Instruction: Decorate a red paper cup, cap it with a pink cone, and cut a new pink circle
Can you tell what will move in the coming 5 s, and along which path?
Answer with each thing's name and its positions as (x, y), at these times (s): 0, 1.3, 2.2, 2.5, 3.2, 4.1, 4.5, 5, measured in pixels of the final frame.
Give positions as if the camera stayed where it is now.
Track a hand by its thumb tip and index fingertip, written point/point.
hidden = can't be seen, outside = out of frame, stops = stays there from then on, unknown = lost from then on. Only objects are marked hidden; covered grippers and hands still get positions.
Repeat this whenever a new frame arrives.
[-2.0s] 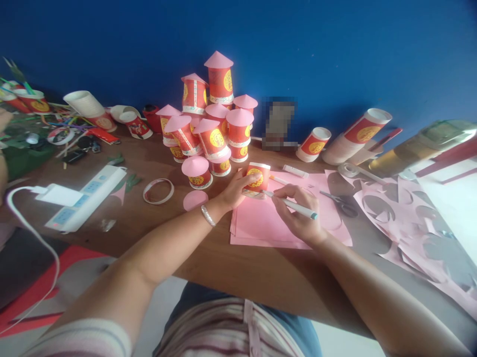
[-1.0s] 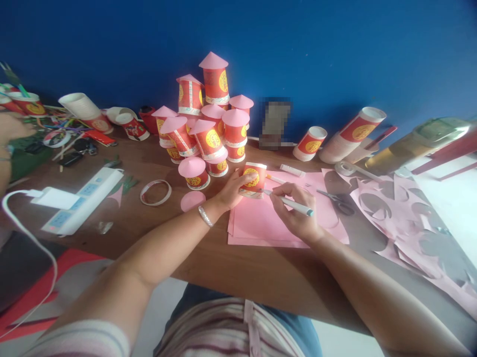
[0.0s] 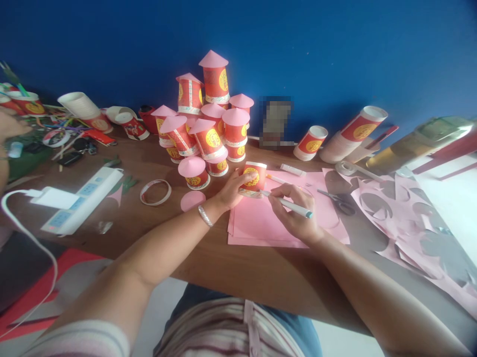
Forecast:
right hand: (273, 196)/(275, 201) (272, 197)/(274, 202) (272, 198)/(272, 203) (271, 197)/(272, 203) (268, 202)/(268, 207) (267, 203)/(269, 208) (267, 204)/(269, 210) (266, 206)/(267, 210)

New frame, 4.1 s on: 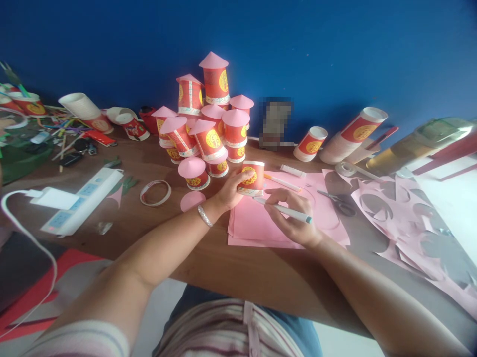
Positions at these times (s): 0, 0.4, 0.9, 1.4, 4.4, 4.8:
red paper cup with gold emblems: (252, 178) (252, 179) (253, 180) (253, 179) hidden (262, 175)
white marker with teal end: (285, 210) (286, 210) (283, 211) (284, 210) (291, 180) (306, 188)
right hand: (267, 204)/(269, 209) (267, 205)/(269, 211) (266, 207)/(266, 211) (267, 205)/(267, 210) (281, 186)/(287, 161) (295, 178)/(287, 169)

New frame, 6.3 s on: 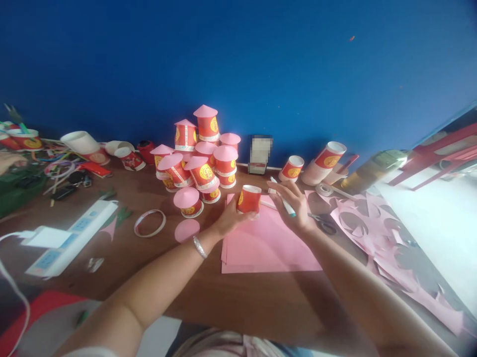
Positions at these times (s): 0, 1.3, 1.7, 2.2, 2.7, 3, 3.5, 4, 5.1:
white marker with teal end: (284, 201) (268, 228) (269, 226) (276, 224) (276, 224) (276, 230) (267, 231) (265, 233) (271, 231)
right hand: (274, 193)/(267, 183) (262, 220)/(257, 221) (264, 220)/(260, 220) (270, 214)/(266, 217) (270, 216)/(265, 218) (269, 219)/(265, 224) (262, 223)/(257, 224) (261, 224)/(256, 226) (265, 220)/(262, 224)

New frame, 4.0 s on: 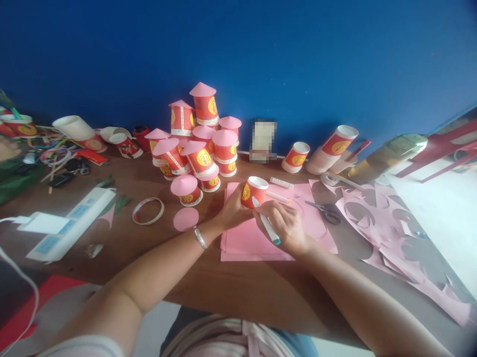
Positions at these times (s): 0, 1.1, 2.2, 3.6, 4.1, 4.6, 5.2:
white marker with teal end: (265, 221) (272, 219) (267, 224) (275, 215) (276, 220) (274, 218) (270, 221)
right hand: (261, 212)/(256, 215) (266, 208)/(262, 212) (262, 213)/(257, 215) (269, 208)/(263, 209) (270, 209)/(262, 210) (268, 209)/(261, 209) (264, 212)/(259, 214)

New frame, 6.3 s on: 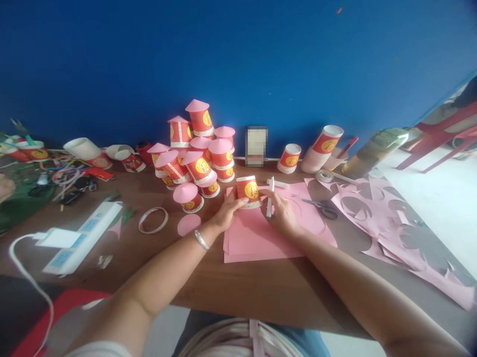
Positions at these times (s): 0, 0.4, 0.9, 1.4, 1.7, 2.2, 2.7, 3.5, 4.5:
white marker with teal end: (270, 199) (270, 202) (264, 209) (267, 212) (271, 217) (266, 219) (263, 217) (271, 213) (264, 223)
left hand: (249, 198)/(252, 189) (255, 199)/(256, 192) (254, 200)/(255, 194) (254, 200)/(252, 194) (259, 206)/(253, 192) (261, 208)/(251, 194) (263, 211)/(251, 194) (260, 205)/(253, 198) (259, 206)/(248, 195)
right hand: (265, 202)/(258, 194) (264, 204)/(257, 201) (265, 211)/(249, 209) (258, 213)/(250, 202) (263, 210)/(252, 203) (261, 214)/(252, 213) (258, 213)/(253, 214) (266, 206)/(263, 209) (259, 216)/(256, 219)

